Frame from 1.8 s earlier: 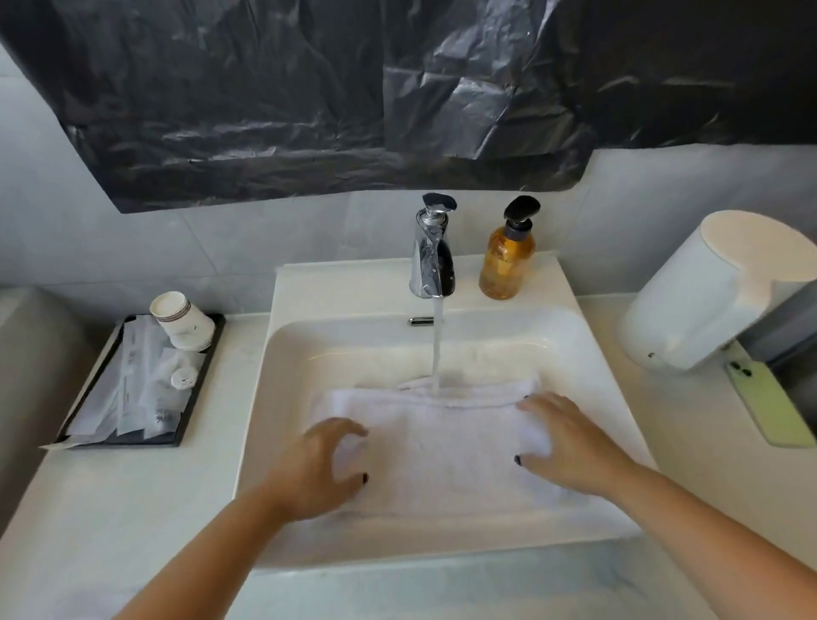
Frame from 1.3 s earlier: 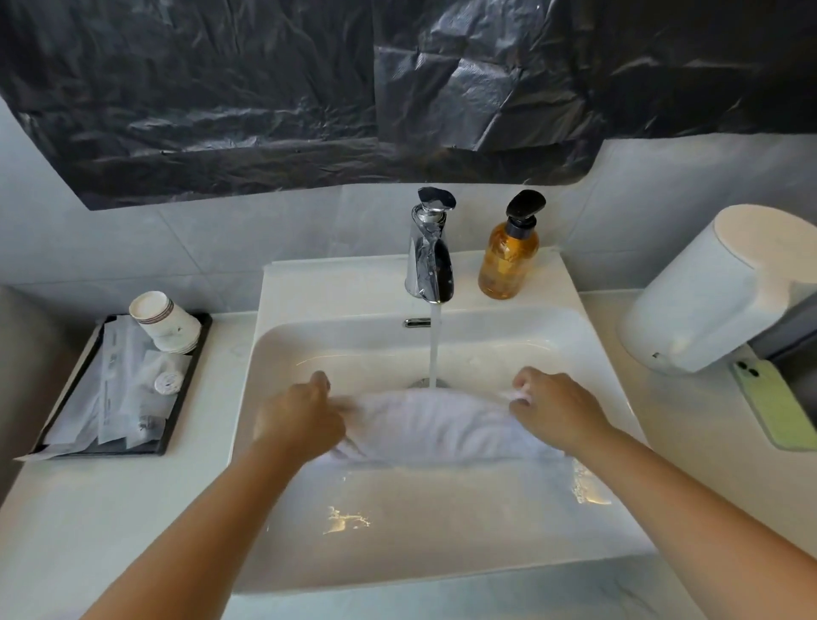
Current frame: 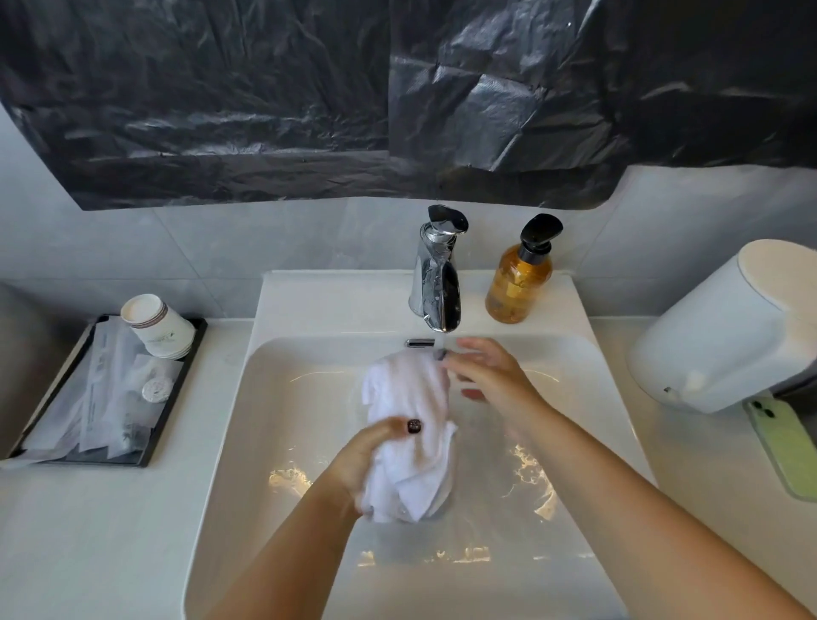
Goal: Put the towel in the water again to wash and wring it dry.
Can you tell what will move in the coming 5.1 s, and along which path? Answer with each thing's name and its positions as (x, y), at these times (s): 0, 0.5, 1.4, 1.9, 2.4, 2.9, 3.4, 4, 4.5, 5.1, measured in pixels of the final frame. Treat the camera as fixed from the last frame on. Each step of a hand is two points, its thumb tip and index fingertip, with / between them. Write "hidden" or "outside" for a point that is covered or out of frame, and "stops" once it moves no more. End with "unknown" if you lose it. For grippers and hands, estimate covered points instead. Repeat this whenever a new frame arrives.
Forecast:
white towel with orange lettering: (408, 437) (441, 432) (428, 382) (405, 353) (323, 360) (301, 416) (343, 421) (408, 422) (435, 416) (483, 430)
left hand: (429, 448)/(442, 441) (472, 426)/(466, 437) (461, 394)/(451, 400) (416, 347)/(448, 352) (354, 369)/(349, 379) (325, 420)/(313, 432) (362, 429)/(353, 432) (365, 437)/(329, 414) (422, 400)/(412, 388) (493, 365)/(485, 366)
right hand: (431, 358)/(443, 349) (412, 366)/(403, 357) (441, 321)/(429, 355) (461, 323)/(451, 353) (366, 527)/(356, 522) (547, 425)/(543, 414) (451, 413)/(448, 403) (428, 392)/(425, 394) (430, 355)/(437, 363) (528, 388)/(548, 405)

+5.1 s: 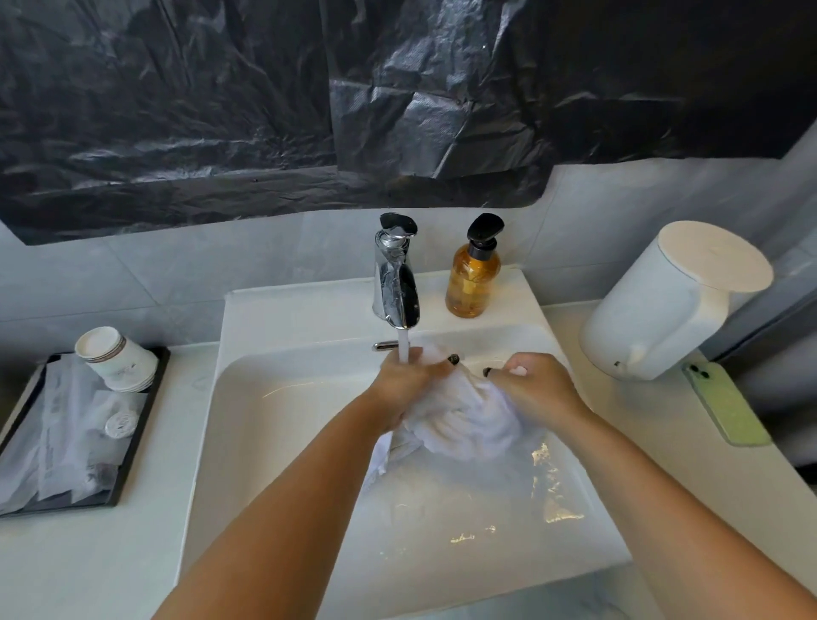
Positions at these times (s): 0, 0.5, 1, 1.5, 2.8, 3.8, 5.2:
white towel with orange lettering: (453, 419) (446, 492) (434, 523) (451, 517) (451, 526) (416, 481) (460, 423)
left hand: (455, 357)/(449, 359) (431, 450)/(399, 410) (400, 543)/(384, 485) (404, 508)/(409, 422) (399, 508)/(403, 420) (395, 486)/(383, 467) (335, 279)/(312, 287)
right hand: (490, 374)/(508, 387) (466, 451)/(474, 468) (396, 465)/(429, 479) (414, 454)/(401, 416) (410, 461)/(404, 412) (429, 491)/(430, 467) (531, 279)/(572, 259)

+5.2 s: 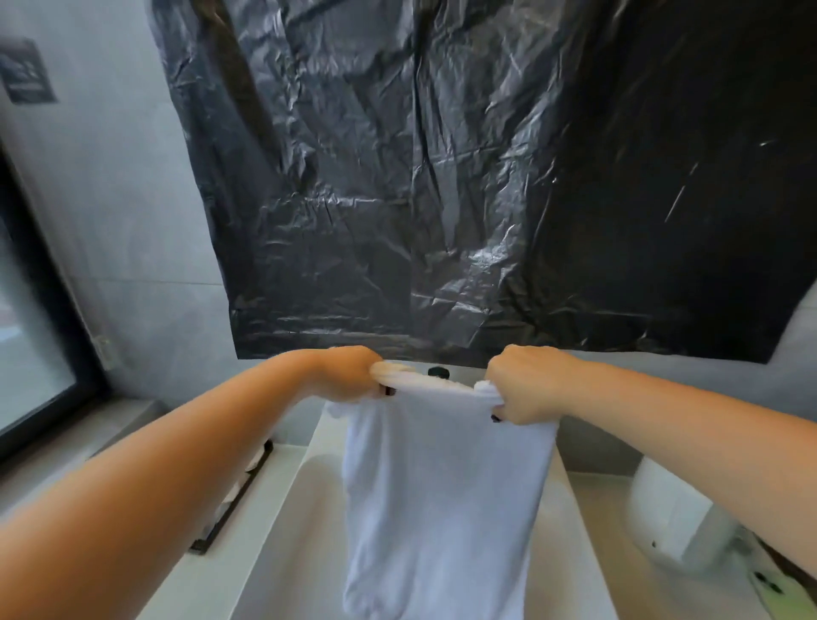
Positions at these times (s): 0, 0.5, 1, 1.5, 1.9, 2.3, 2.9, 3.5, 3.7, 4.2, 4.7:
white towel with orange lettering: (443, 492) (441, 393) (440, 396) (435, 569) (430, 566) (425, 547) (438, 444) (425, 441) (427, 446) (426, 450) (428, 580)
left hand: (388, 391)/(376, 395) (403, 307)/(394, 285) (403, 304)/(389, 294) (394, 510)/(386, 489) (382, 592)/(359, 597) (358, 490)/(359, 513) (336, 334)/(329, 346) (329, 343)/(331, 330) (326, 363)/(328, 355) (328, 354)/(319, 369) (332, 516)/(325, 539)
right hand: (495, 408)/(513, 398) (519, 244)/(535, 241) (535, 257)/(562, 269) (473, 529)/(497, 510) (480, 618)/(508, 613) (514, 532)/(516, 550) (562, 326)/(563, 340) (569, 309)/(548, 308) (543, 351)/(530, 343) (546, 375)/(551, 387) (527, 569)/(536, 586)

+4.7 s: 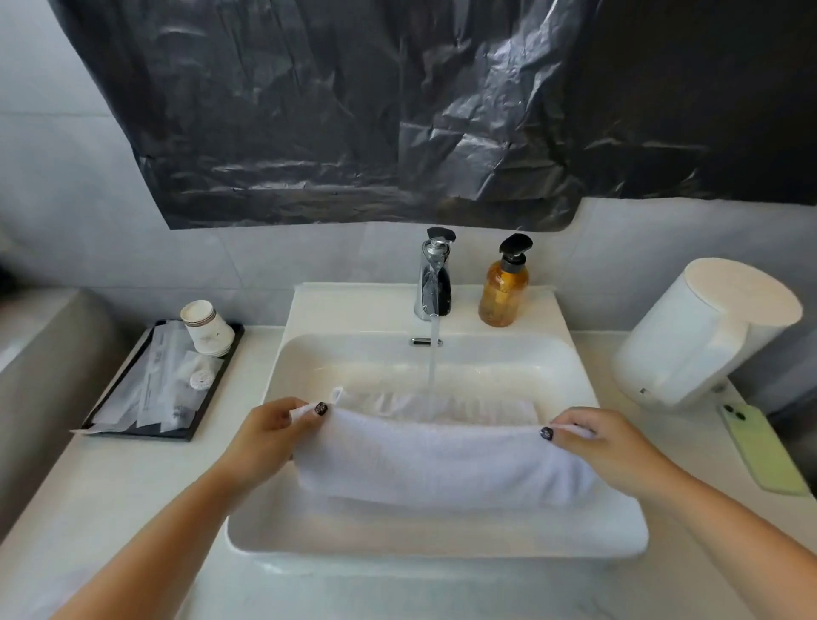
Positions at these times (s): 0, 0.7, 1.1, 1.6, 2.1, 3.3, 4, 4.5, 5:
white towel with orange lettering: (440, 454) (431, 419) (434, 412) (440, 398) (425, 405) (417, 350) (359, 337) (392, 351) (397, 351)
left hand: (327, 403)/(322, 425) (352, 457)/(375, 438) (404, 455)/(412, 384) (444, 392)/(436, 369) (448, 407)/(456, 392) (451, 347)/(444, 353) (383, 331)/(371, 333) (412, 339)/(409, 348) (376, 312)/(383, 322)
right hand: (543, 433)/(552, 447) (506, 450)/(476, 441) (463, 459)/(446, 393) (442, 405)/(435, 370) (430, 383)/(413, 346) (449, 351)/(434, 370) (420, 429)/(420, 423) (447, 361)/(432, 376) (428, 336)/(428, 328)

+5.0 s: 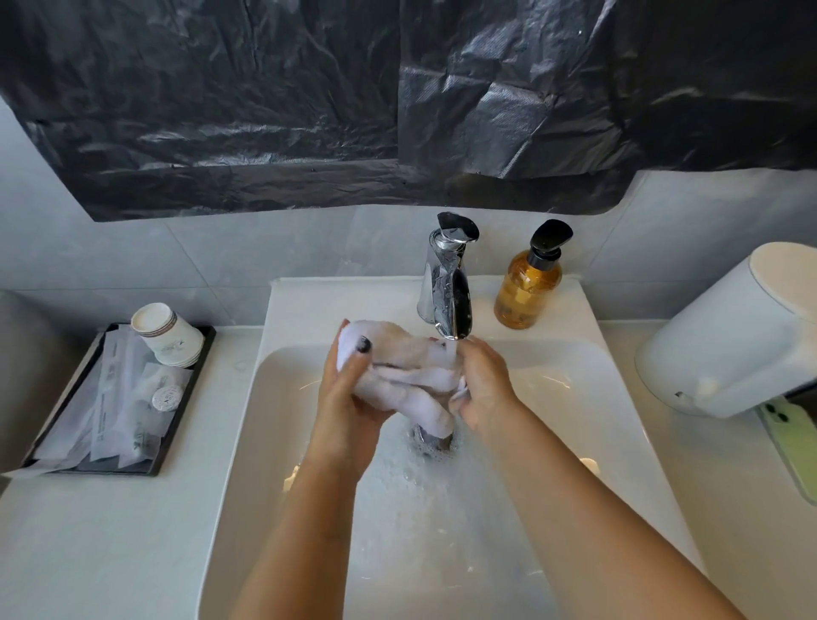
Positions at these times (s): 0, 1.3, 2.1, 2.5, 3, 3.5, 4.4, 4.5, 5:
white towel with orange lettering: (402, 375) (439, 383) (475, 421) (448, 397) (429, 396) (453, 398) (358, 387) (356, 391) (349, 395)
left hand: (376, 337)/(383, 338) (414, 353)/(448, 359) (432, 341)/(452, 353) (396, 343)/(404, 346) (425, 414)/(445, 407) (491, 423)/(476, 418) (395, 405)/(375, 403) (394, 408)/(373, 402) (383, 414)/(362, 412)
right hand: (439, 350)/(437, 339) (454, 340)/(450, 341) (498, 377)/(457, 393) (464, 356)/(443, 363) (424, 331)/(419, 338) (413, 359)/(426, 344) (435, 451)/(420, 429) (433, 450)/(425, 442) (437, 450)/(434, 436)

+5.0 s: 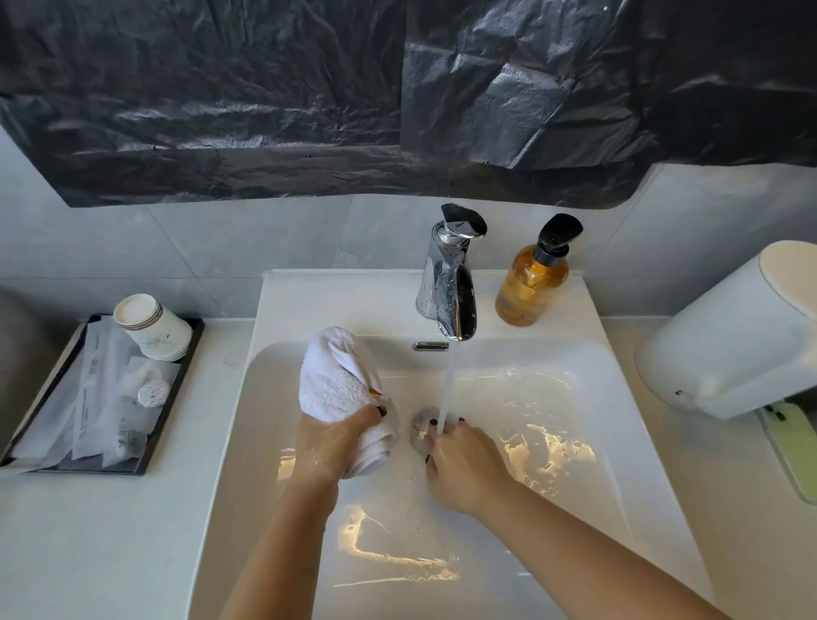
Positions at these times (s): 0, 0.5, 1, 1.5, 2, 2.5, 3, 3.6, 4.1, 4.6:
white towel with orange lettering: (345, 394) (403, 422) (440, 460) (459, 438) (452, 429) (458, 454) (448, 448) (479, 395) (506, 450) (474, 476)
left hand: (381, 413)/(358, 411) (405, 455)/(394, 461) (442, 398)/(415, 422) (464, 372)/(455, 376) (423, 374)/(431, 384) (443, 354)/(470, 378) (437, 343)/(448, 361) (415, 427)/(405, 430) (347, 323)/(361, 314) (354, 348)/(364, 341)
right hand: (435, 448)/(431, 433) (461, 407)/(455, 399) (451, 359)/(452, 355) (494, 336)/(495, 345) (473, 362)/(476, 366) (467, 329)/(467, 354) (432, 378)/(442, 392) (500, 346)/(508, 320) (527, 380)/(554, 338) (534, 461)/(540, 421)

